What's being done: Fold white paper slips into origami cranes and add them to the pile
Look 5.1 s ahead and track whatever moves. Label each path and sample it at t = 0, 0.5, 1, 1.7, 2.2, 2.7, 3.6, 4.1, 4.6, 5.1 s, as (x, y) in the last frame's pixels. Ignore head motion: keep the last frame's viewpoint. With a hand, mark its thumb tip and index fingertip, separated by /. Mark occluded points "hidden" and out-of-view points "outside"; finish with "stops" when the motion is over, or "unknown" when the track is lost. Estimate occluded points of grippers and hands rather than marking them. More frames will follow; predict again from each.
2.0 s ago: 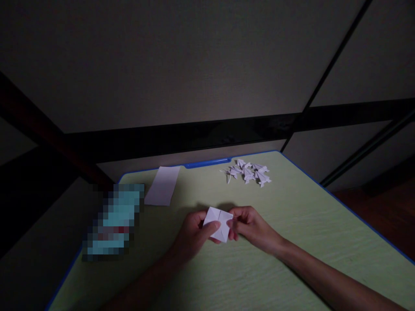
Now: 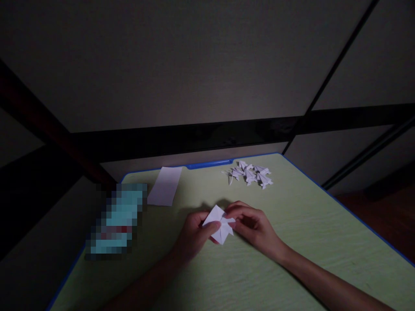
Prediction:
partly folded white origami paper: (219, 225) (219, 227) (219, 229) (224, 228) (225, 229) (224, 227) (226, 230) stops
left hand: (222, 223)/(224, 227) (222, 226)/(224, 230) (221, 228)/(222, 232) (225, 224)/(226, 230) (226, 226)/(226, 232) (224, 225)/(225, 234) (231, 227)/(229, 234) (228, 226)/(227, 235) stops
right hand: (230, 224)/(226, 220) (230, 232)/(224, 221) (230, 227)/(224, 224) (229, 220)/(231, 220) stops

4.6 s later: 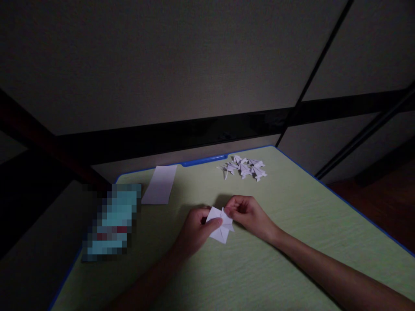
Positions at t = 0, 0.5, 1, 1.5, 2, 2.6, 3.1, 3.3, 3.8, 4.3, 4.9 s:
partly folded white origami paper: (220, 225) (219, 225) (218, 226) (220, 227) (219, 223) (221, 225) (219, 227) (216, 223) (224, 231) (224, 233) (222, 224)
left hand: (223, 220)/(223, 228) (222, 219)/(222, 225) (221, 221)/(218, 229) (223, 222)/(222, 228) (222, 222)/(220, 226) (222, 224)/(220, 229) (223, 224)/(221, 228) (220, 220)/(219, 225) (230, 227)/(227, 233) (229, 230)/(226, 236) (226, 224)/(221, 221)
right hand: (223, 211)/(227, 215) (224, 212)/(226, 216) (223, 223)/(229, 224) (225, 219)/(230, 229) (224, 223)/(230, 226) (226, 225)/(230, 230) (231, 226)/(231, 232) (232, 222)/(230, 227) (224, 226)/(234, 235) (229, 217)/(243, 239) (224, 214)/(229, 217)

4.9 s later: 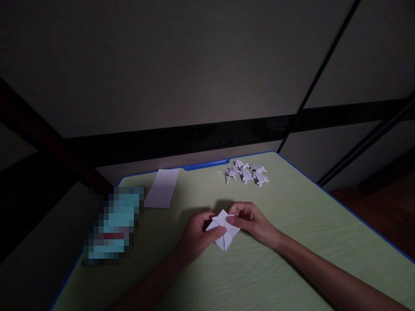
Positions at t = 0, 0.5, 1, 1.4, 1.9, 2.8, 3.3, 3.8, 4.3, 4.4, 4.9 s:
partly folded white origami paper: (224, 230) (227, 240) (223, 221) (220, 223) (218, 227) (218, 222) (216, 220) (217, 221) (217, 221) (219, 222) (221, 229)
left hand: (228, 230)/(223, 227) (225, 230)/(217, 241) (218, 219)/(219, 223) (223, 222)/(223, 224) (220, 221)/(219, 223) (222, 220)/(219, 225) (218, 217)/(218, 223) (220, 218)/(219, 222) (220, 219)/(219, 222) (222, 220)/(221, 223) (221, 221)/(221, 229)
right hand: (226, 220)/(231, 223) (228, 225)/(233, 229) (224, 234)/(226, 233) (223, 232)/(223, 229) (227, 234)/(231, 211) (229, 225)/(233, 208) (229, 228)/(232, 211) (228, 222)/(227, 222) (228, 218)/(227, 219) (227, 216)/(227, 217) (228, 221)/(231, 222)

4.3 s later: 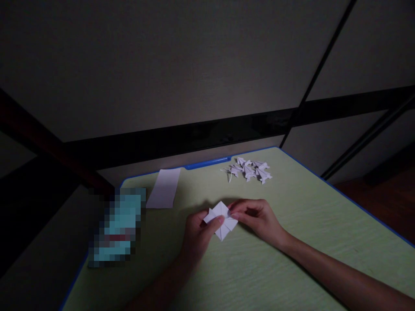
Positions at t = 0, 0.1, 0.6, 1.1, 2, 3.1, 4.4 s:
partly folded white origami paper: (221, 220) (223, 221) (226, 228) (228, 231) stops
left hand: (224, 218)/(223, 221) (226, 219)/(226, 221) (225, 220)/(226, 228) (228, 226)/(229, 231) (229, 226)/(230, 231) (232, 225)/(231, 231) (233, 226)/(229, 238)

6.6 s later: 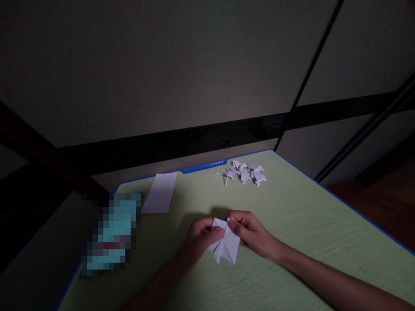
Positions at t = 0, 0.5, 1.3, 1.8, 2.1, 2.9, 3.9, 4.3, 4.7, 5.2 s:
partly folded white origami paper: (224, 240) (224, 242) (226, 233) (225, 236) (224, 238) (224, 242) (223, 241) (223, 237) (220, 232) (217, 225)
left hand: (225, 231)/(225, 230) (228, 236)/(229, 236) (228, 231)/(229, 234) (227, 234)/(229, 236) (227, 233)/(228, 233) (224, 238)/(228, 235) (221, 241)/(224, 236) (230, 234)/(229, 238) (225, 227)/(227, 233) (223, 221)/(223, 226)
right hand: (227, 221)/(238, 234) (227, 229)/(234, 239) (226, 224)/(230, 235) (226, 228)/(233, 238) (225, 227)/(234, 239) (225, 227)/(236, 243) (225, 228)/(237, 244) (226, 225)/(235, 239) (229, 214)/(231, 230) (225, 227)/(231, 213)

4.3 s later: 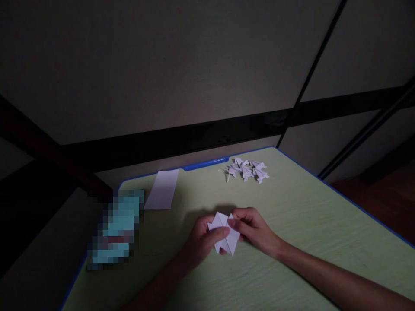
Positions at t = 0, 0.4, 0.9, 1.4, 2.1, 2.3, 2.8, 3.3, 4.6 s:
partly folded white origami paper: (225, 232) (222, 228) (219, 221) (219, 221) (219, 218) (219, 219) (219, 217) (219, 220) (215, 218)
left hand: (232, 230)/(231, 234) (228, 223)/(229, 229) (225, 217)/(225, 222) (223, 221)/(224, 227) (223, 219)/(223, 224) (223, 218)/(224, 225) (220, 218)/(223, 222) (223, 220)/(224, 227) (222, 214)/(222, 225)
right hand: (228, 220)/(237, 235) (231, 210)/(233, 226) (227, 223)/(234, 209) (227, 222)/(235, 218) (227, 219)/(229, 218) (227, 219)/(230, 223) (232, 221)/(229, 224) (234, 226)/(229, 229) (224, 221)/(232, 225)

